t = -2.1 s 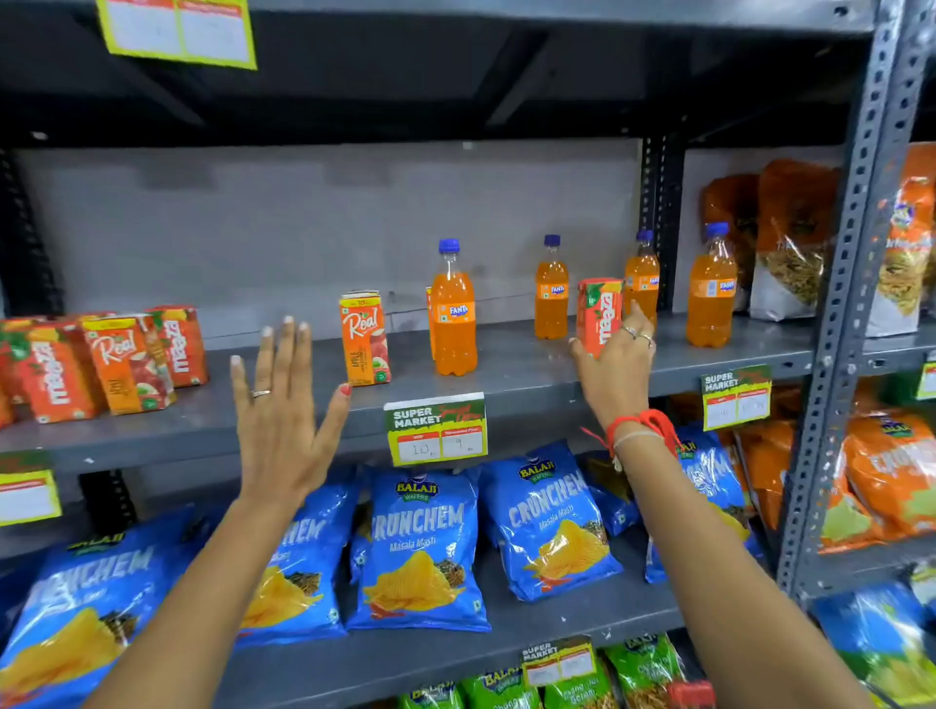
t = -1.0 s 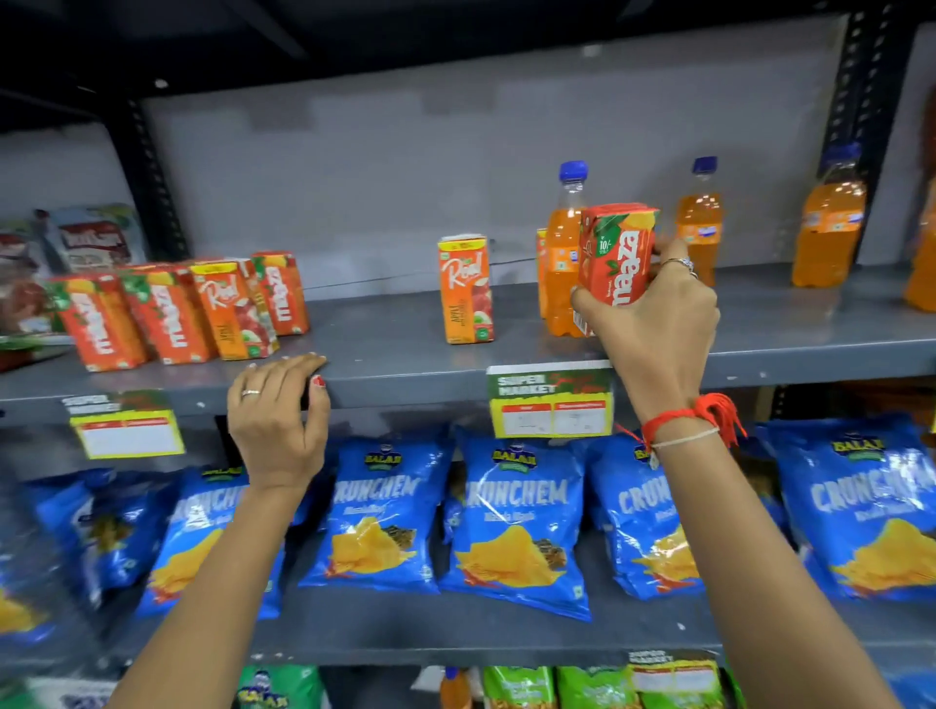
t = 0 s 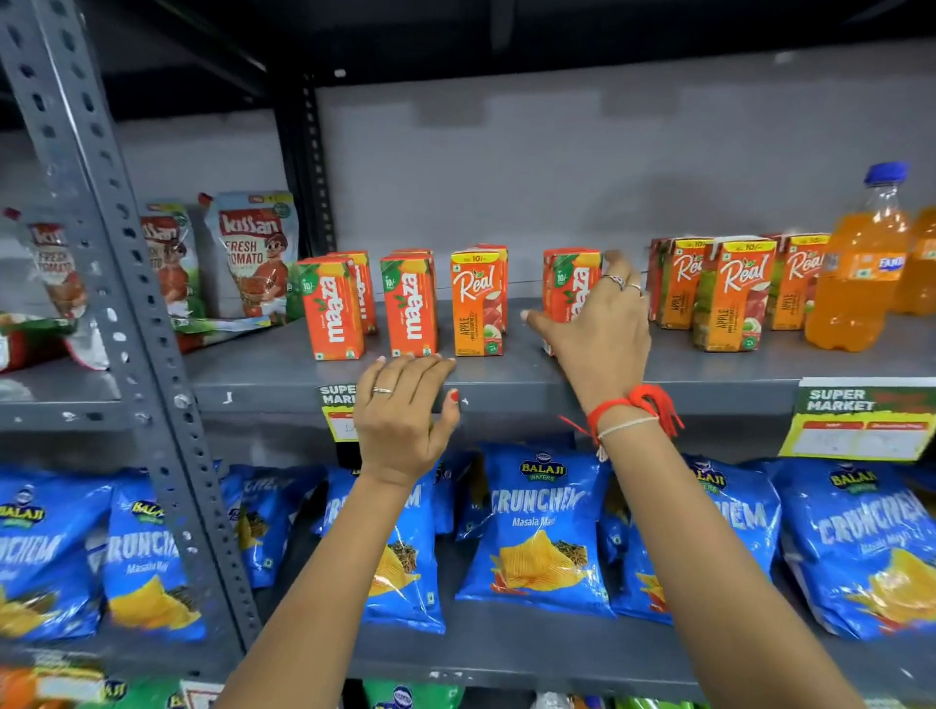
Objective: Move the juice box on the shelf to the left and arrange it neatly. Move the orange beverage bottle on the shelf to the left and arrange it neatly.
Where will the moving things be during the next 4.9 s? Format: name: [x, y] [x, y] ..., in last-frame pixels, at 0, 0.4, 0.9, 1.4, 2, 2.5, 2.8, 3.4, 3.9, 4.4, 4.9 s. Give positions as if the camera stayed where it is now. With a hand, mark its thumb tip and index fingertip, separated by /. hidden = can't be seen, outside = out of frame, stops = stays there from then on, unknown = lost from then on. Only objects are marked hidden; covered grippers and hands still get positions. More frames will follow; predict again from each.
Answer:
Real apple juice box: [478, 303] [476, 300] [495, 288] [776, 282] [859, 303] [822, 305] stops
orange Fanta bottle: [860, 265] [860, 265] [860, 265] [860, 265] [860, 265] [860, 265] [860, 265] outside outside outside outside
left hand: [448, 377]/[442, 358] [448, 379]/[441, 352] [450, 379]/[445, 354] [637, 386]/[626, 356] [707, 378]/[690, 349] [703, 381]/[684, 349] [704, 381]/[685, 348] [699, 381]/[678, 350] [700, 380]/[672, 350] [704, 379]/[672, 348] [699, 384]/[679, 351]
right hand: [528, 308]/[605, 260] [465, 301]/[491, 275] [469, 301]/[512, 248] [751, 292]/[827, 233] [849, 309]/[894, 254] [860, 271]/[878, 248] [847, 294]/[906, 259] outside outside outside [889, 310]/[912, 272]

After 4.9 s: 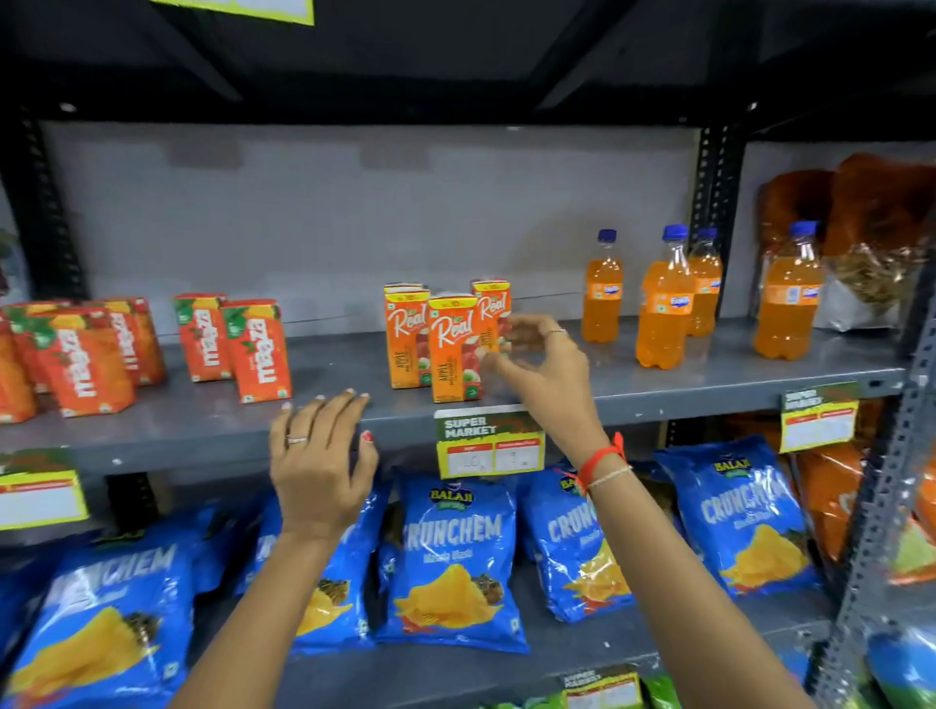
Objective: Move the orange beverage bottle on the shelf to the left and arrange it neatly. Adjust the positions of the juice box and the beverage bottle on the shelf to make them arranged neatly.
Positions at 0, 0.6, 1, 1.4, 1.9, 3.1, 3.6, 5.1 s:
red Maaza juice box: [256, 351] [256, 351] [256, 351] [256, 351] [256, 351] [256, 351] [256, 351] [203, 350]
Real apple juice box: [455, 348] [483, 336] [501, 330] [499, 330] [500, 327] [500, 327] [502, 332] [488, 334]
left hand: [359, 422]/[354, 392] [359, 423]/[357, 392] [358, 423]/[357, 393] [358, 424]/[357, 393] [526, 392]/[527, 349] [481, 311]/[471, 292] [450, 298]/[469, 320] [130, 313]/[221, 337]
right hand: [479, 353]/[505, 320] [475, 355]/[502, 318] [493, 343]/[517, 313] [496, 343]/[521, 312] [666, 341]/[679, 318] [592, 347]/[577, 318] [527, 351]/[509, 337] [225, 379]/[230, 356]

